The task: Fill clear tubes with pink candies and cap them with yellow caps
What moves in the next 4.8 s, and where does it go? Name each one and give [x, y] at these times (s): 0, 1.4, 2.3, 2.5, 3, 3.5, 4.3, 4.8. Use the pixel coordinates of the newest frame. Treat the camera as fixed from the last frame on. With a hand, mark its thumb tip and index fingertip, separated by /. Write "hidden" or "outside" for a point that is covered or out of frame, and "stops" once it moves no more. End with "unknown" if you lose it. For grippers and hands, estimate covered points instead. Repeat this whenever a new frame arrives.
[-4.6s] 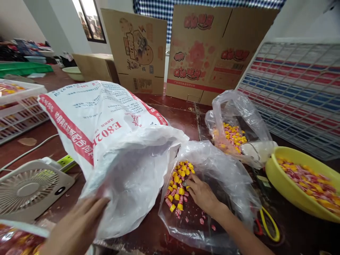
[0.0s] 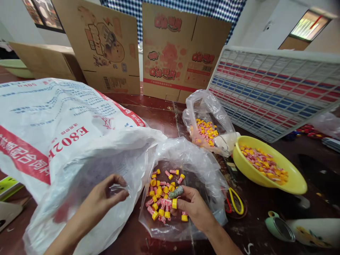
pink candy with yellow cap: [171, 203] outside [63, 244] [101, 235] [140, 233] [129, 232] [146, 238] [156, 226]
clear plastic tube: [118, 189] outside outside [87, 247] [125, 243] [118, 239] [133, 245] [147, 231]
left hand: [129, 189]/[126, 187] outside/[73, 254] outside/[75, 229] [98, 244]/[101, 227] [140, 242]/[142, 230] [126, 241]/[125, 231] [147, 242]/[145, 243] unknown
right hand: [171, 203]/[170, 200] [171, 190]/[176, 195] [167, 201]/[175, 207] [160, 204]/[165, 210] [147, 226]/[157, 228] [169, 190]/[170, 194] [157, 224]/[164, 224] [241, 183]/[243, 188]

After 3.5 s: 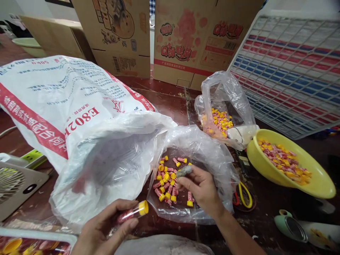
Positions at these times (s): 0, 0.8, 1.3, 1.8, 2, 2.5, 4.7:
red and yellow scissors: [242, 194] [242, 194] [242, 194] [254, 194] [242, 198] [199, 212] hidden
pink candy with yellow cap: [138, 210] [154, 218] [163, 209] [172, 201] [176, 198] [169, 194] hidden
clear plastic tube: [127, 215] [141, 223] [155, 213] [167, 204] [171, 200] [163, 197] [190, 136]
left hand: [135, 218]/[134, 209] [154, 222]/[153, 222] unknown
right hand: [178, 178]/[179, 181] [164, 207]/[172, 209] [256, 179]/[257, 185] [252, 195]/[257, 200] unknown

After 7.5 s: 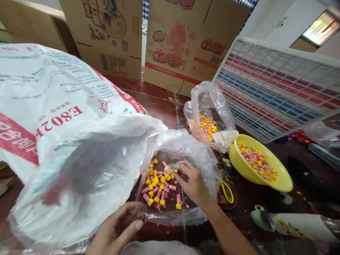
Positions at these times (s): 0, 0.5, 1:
clear plastic tube: hidden [141, 215] [124, 204]
pink candy with yellow cap: hidden [144, 201] [128, 196]
right hand: [171, 173]/[172, 174] [135, 246]/[142, 199] [155, 205]/[155, 175]

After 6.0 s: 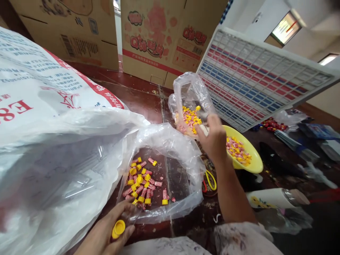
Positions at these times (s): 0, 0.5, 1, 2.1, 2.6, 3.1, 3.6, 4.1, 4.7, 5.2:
clear candy tube with yellow cap: [118, 229] [114, 238] [110, 247] [107, 221] [111, 223] [114, 224] [118, 226] [116, 217] [83, 194] [78, 194]
pink candy with yellow cap: hidden hidden hidden [155, 175] [183, 151] hidden hidden hidden hidden hidden
pink candy with yellow cap: hidden hidden hidden hidden hidden hidden [145, 191] [132, 200] [91, 179] [84, 186]
clear plastic tube: hidden hidden hidden hidden hidden hidden [128, 235] [133, 218] [86, 185] [95, 201]
right hand: [194, 127]/[196, 125] [172, 169]/[171, 169] [159, 168]/[158, 171] [152, 182]/[150, 174] [180, 151]/[181, 148] [149, 183]/[150, 183] [146, 185]/[144, 181] [126, 247]/[125, 195] [153, 190]/[156, 174] [149, 206]/[150, 203]

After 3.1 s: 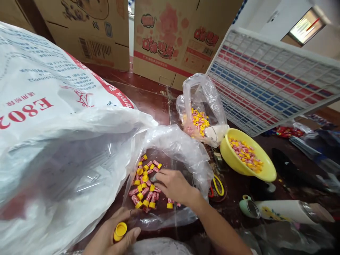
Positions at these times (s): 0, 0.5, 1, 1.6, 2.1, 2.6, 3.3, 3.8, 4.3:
clear candy tube with yellow cap: [121, 224] [124, 226] [123, 217] [93, 190] [88, 190] [102, 226] [93, 233] hidden hidden
pink candy with yellow cap: hidden [152, 192] [139, 201] [101, 176] [93, 183] [119, 214] [110, 218] hidden hidden
clear plastic tube: hidden [133, 237] [139, 220] [96, 182] [104, 199] [115, 220] hidden hidden hidden
pink candy with yellow cap: hidden hidden hidden hidden [152, 207] [153, 191] [123, 211] hidden hidden
clear plastic tube: hidden hidden hidden hidden hidden [132, 213] [119, 225] hidden hidden
right hand: [155, 184]/[156, 185] [153, 187]/[151, 183] [132, 249]/[132, 196] [159, 192]/[162, 177] [154, 209]/[155, 205] [156, 191]/[155, 185] [119, 247]/[122, 205] [165, 187]/[164, 184] [150, 206]/[141, 206]

